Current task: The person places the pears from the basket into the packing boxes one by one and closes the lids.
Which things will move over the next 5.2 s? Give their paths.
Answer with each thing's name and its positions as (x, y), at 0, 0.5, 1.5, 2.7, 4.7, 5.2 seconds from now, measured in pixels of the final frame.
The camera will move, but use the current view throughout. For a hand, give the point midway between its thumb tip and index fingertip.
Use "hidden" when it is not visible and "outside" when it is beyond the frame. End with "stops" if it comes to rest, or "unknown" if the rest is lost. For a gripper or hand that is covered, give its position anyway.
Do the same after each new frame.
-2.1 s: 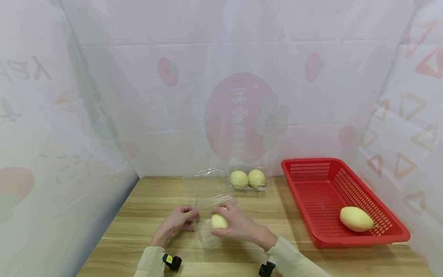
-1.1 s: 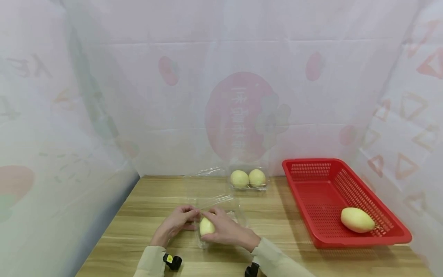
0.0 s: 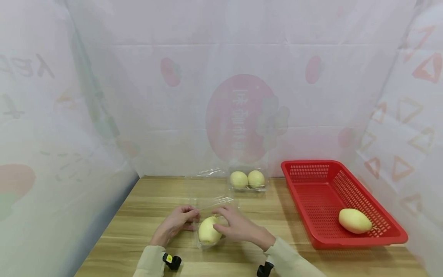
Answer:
right hand: (206, 218) (222, 213) (264, 201) (310, 199) (331, 213) (329, 214)

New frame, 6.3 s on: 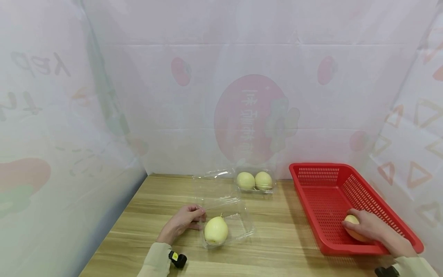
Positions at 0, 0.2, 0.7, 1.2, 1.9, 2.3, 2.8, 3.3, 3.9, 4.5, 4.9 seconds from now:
yellow pear: (358, 227) (357, 225) (355, 222) (352, 217) (342, 213) (333, 212) (320, 212) (309, 212) (293, 212) (276, 208) (263, 209)
right hand: (337, 217) (337, 216) (335, 213) (334, 207) (324, 202) (314, 200) (302, 201) (292, 201) (277, 201) (260, 197) (249, 200)

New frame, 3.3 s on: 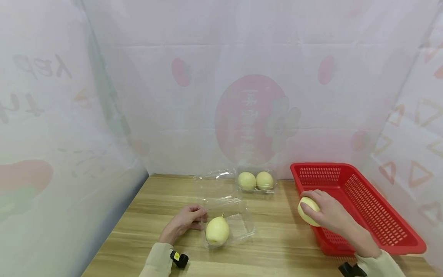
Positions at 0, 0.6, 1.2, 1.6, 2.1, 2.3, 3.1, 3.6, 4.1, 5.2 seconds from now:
yellow pear: (311, 212) (295, 212) (278, 208) (265, 209) (253, 211) (248, 210) (235, 213) (233, 215) (233, 216) (235, 219)
right hand: (293, 200) (278, 201) (262, 197) (250, 200) (239, 202) (234, 201) (221, 204) (219, 206) (219, 207) (230, 200)

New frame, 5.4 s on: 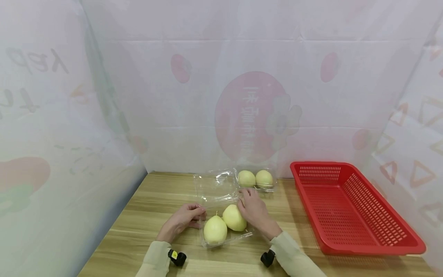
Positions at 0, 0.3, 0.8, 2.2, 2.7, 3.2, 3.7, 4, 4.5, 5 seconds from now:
yellow pear: (215, 230) (215, 230) (215, 230) (217, 226) (218, 226) (218, 226) (219, 226) (219, 226) (220, 225) (222, 219)
yellow pear: (235, 218) (235, 218) (235, 218) (237, 215) (238, 216) (239, 217) (239, 216) (239, 217) (240, 216) (242, 212)
clear plastic clamshell box: (226, 221) (226, 220) (225, 219) (228, 214) (229, 218) (229, 219) (229, 219) (230, 219) (230, 218) (232, 214)
left hand: (200, 211) (198, 210) (198, 210) (195, 199) (199, 201) (200, 203) (200, 204) (200, 205) (202, 204) (206, 204)
right hand: (233, 195) (235, 195) (236, 197) (243, 196) (245, 197) (247, 200) (248, 212) (249, 216) stops

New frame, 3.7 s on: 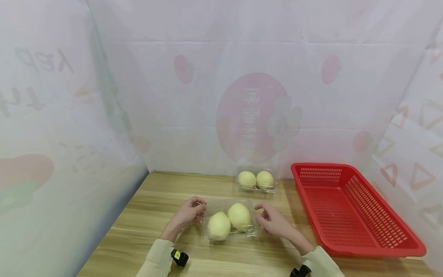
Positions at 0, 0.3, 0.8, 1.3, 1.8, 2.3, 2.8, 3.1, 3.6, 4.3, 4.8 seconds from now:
yellow pear: (219, 226) (219, 226) (220, 225) (222, 219) (223, 217) (224, 212) stops
yellow pear: (239, 216) (239, 217) (240, 216) (243, 212) (243, 210) stops
clear plastic clamshell box: (230, 219) (230, 219) (231, 218) (232, 214) (233, 212) (235, 208) stops

